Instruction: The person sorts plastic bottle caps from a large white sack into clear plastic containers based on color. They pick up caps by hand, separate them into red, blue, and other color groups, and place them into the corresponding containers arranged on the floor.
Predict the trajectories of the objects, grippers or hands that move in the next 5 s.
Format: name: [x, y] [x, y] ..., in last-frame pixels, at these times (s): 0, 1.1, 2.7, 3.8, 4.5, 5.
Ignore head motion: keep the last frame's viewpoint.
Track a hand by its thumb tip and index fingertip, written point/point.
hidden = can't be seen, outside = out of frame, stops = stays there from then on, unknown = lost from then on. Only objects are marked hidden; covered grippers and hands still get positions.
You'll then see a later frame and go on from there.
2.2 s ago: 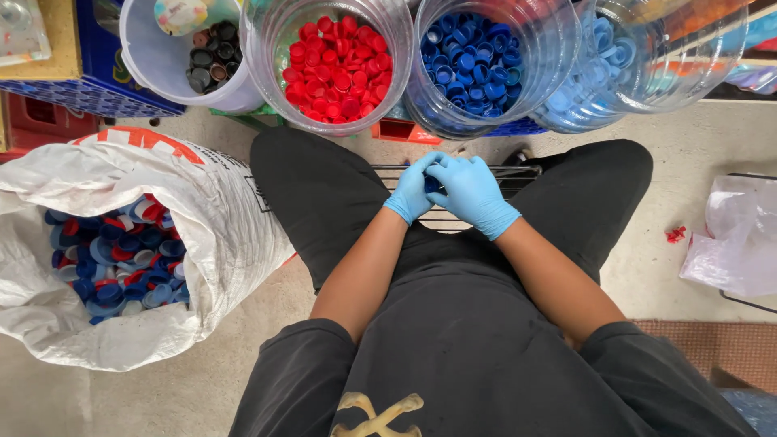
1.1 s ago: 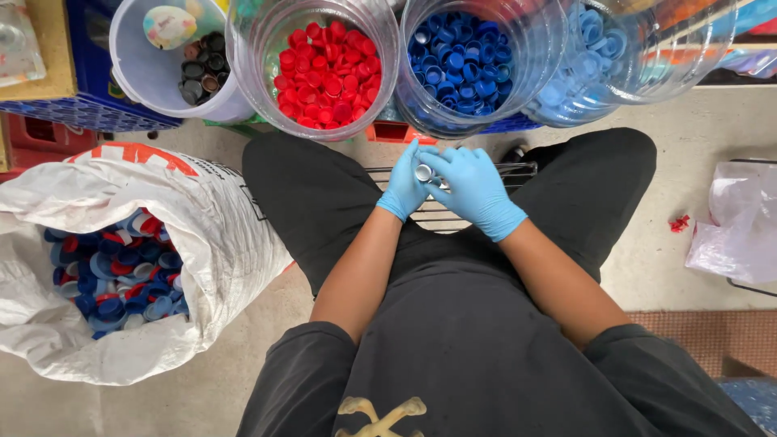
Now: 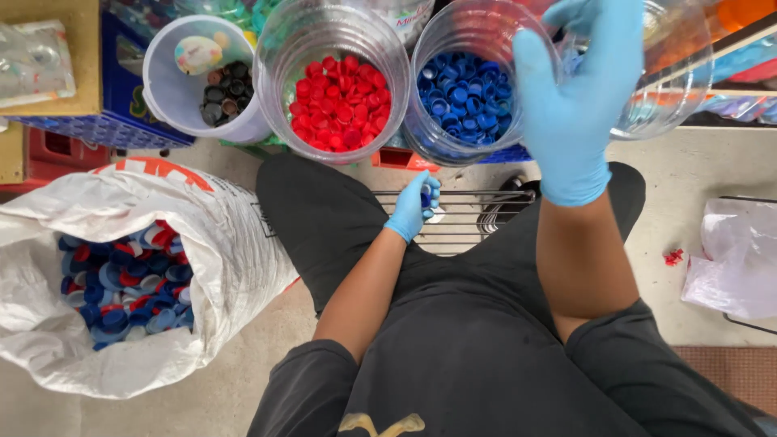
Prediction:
dark blue bottle cap: [426, 194] [509, 200] hidden hidden hidden hidden
left hand: [426, 169]/[436, 184] [438, 173]/[451, 182] [450, 208]/[463, 203] [456, 204]/[467, 187] [470, 175]/[478, 173] outside

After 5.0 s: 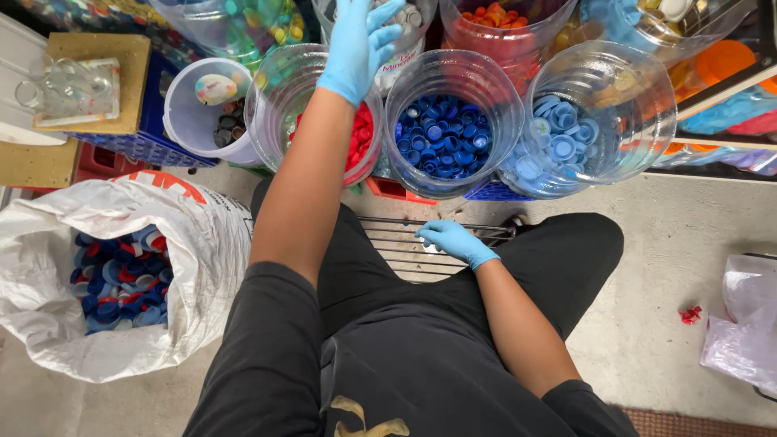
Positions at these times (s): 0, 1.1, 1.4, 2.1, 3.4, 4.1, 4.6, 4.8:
handful of mixed bottle caps: hidden hidden hidden [118, 257] [101, 271] [115, 263] [124, 258] [127, 256]
left hand: outside [213, 230]/[190, 219] [199, 232]/[180, 229] [138, 248]/[132, 236] [118, 251]/[111, 244] [169, 256]/[120, 234] [157, 246]/[150, 245] [149, 249]/[136, 250]
right hand: [421, 231]/[418, 240] [409, 254]/[411, 250] [410, 251]/[413, 248] [410, 256]/[414, 250] [410, 258]/[415, 251] [410, 260]/[413, 254] stops

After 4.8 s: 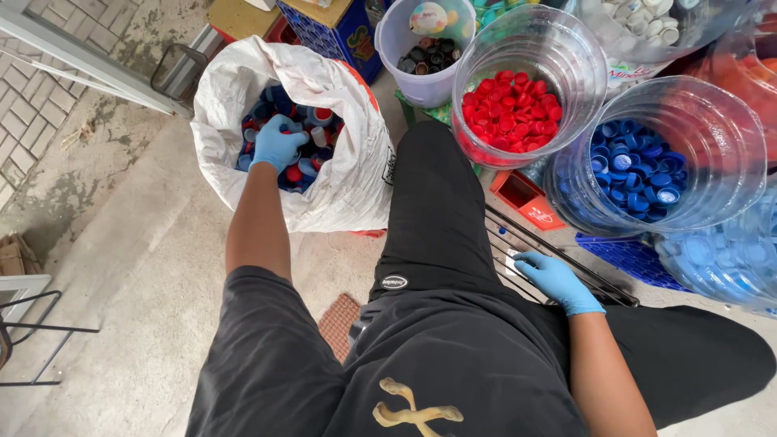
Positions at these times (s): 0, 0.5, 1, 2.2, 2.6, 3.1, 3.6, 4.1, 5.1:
handful of mixed bottle caps: [287, 129] [265, 131] [278, 131] hidden hidden [280, 125] [271, 119] [278, 116] [643, 157]
dark blue bottle cap: hidden hidden hidden hidden hidden [274, 126] [263, 121] [269, 118] [631, 158]
left hand: [305, 132]/[295, 127] [277, 114]/[264, 119] [276, 108]/[274, 116] [343, 163]/[337, 136] [343, 145]/[338, 141] [295, 130]/[287, 119] [291, 119]/[280, 113] [296, 106]/[289, 106] [676, 174]/[669, 162]
right hand: [515, 264]/[515, 258] [519, 268]/[518, 261] [517, 269]/[519, 262] [519, 268]/[518, 264] [518, 267]/[519, 262] [519, 267]/[518, 260] [520, 268]/[519, 260] [521, 263]/[516, 253] [717, 171]/[724, 152]

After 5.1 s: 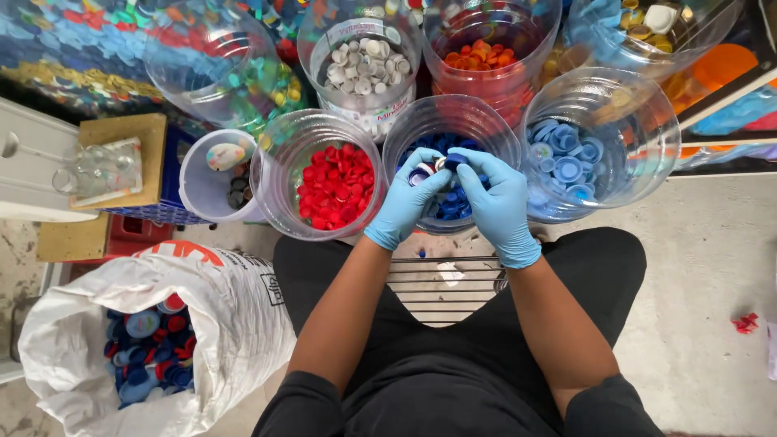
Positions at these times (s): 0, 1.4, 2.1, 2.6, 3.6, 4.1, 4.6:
handful of mixed bottle caps: [425, 171] [422, 180] [428, 183] [432, 186] [432, 192] [421, 182] [418, 180]
red bottle cap: hidden hidden hidden [444, 171] [456, 171] [476, 158] hidden
grey bottle cap: hidden hidden [433, 196] [434, 200] [440, 209] [429, 192] [441, 171]
large light blue cap: hidden hidden hidden hidden [425, 214] [415, 197] [417, 193]
left hand: [453, 170]/[444, 163] [445, 171]/[440, 172] [443, 171]/[440, 168] [446, 178]/[449, 165] [447, 171]/[452, 158] [422, 154]/[428, 148] [421, 149]/[424, 144]
right hand: [462, 163]/[454, 149] [444, 80]/[437, 59] [491, 138]/[485, 121] [457, 178]/[451, 139] [458, 174]/[460, 142] [475, 160]/[483, 125] [441, 177]/[439, 168]

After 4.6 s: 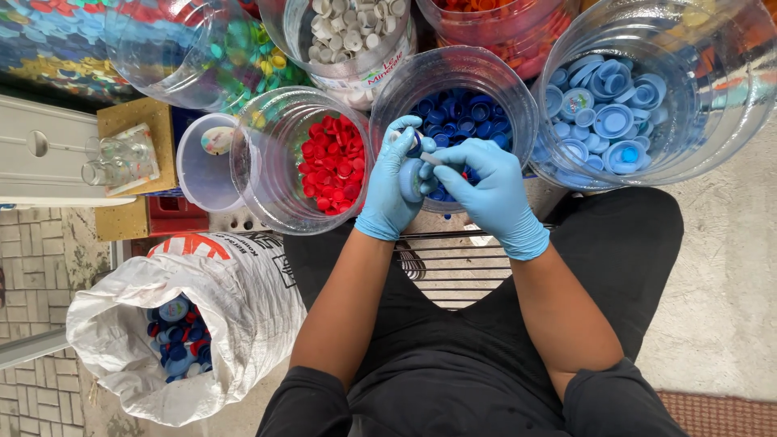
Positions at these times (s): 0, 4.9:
left hand: [411, 127]/[417, 119] [408, 147]/[427, 130]

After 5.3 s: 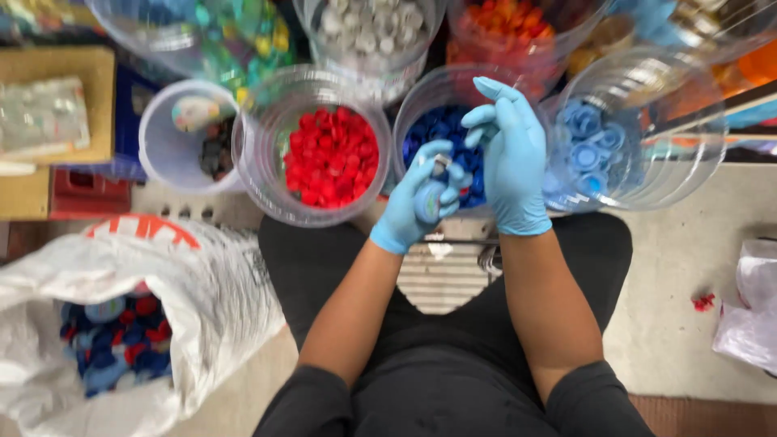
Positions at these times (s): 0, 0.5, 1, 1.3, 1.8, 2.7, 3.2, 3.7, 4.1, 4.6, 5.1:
handful of mixed bottle caps: [433, 188] [439, 192] [445, 191] [444, 189] [457, 184] [446, 185] [448, 197] [442, 199] [437, 202] hidden hidden
white bottle cap: [442, 160] [454, 166] [475, 167] [490, 159] [445, 9] hidden hidden hidden hidden hidden hidden
white bottle cap: hidden hidden [445, 164] [440, 156] [455, 172] [446, 30] hidden hidden hidden hidden hidden
large light blue cap: [429, 202] [434, 206] [439, 206] [437, 202] hidden hidden hidden hidden [432, 206] [453, 180] [465, 175]
light blue cap: hidden hidden hidden hidden hidden hidden hidden hidden [476, 179] [635, 143] hidden
left hand: [438, 163]/[446, 148] [454, 163]/[461, 149] [468, 164]/[473, 144] [462, 160]/[471, 145] [481, 168]/[479, 175] [465, 184]/[471, 171] [455, 184]/[455, 135] [454, 165]/[464, 140] [441, 184]/[460, 137] [451, 168]/[453, 138] [456, 174]/[462, 143]
right hand: [500, 102]/[481, 84] [466, 169]/[457, 139] [468, 181]/[475, 134] [492, 164]/[495, 131] [509, 102]/[558, 33] [493, 84]/[529, 7] [465, 176]/[461, 159] [506, 164]/[540, 117] [471, 186]/[478, 147] [635, 166]/[707, 134] [463, 203]/[477, 144]

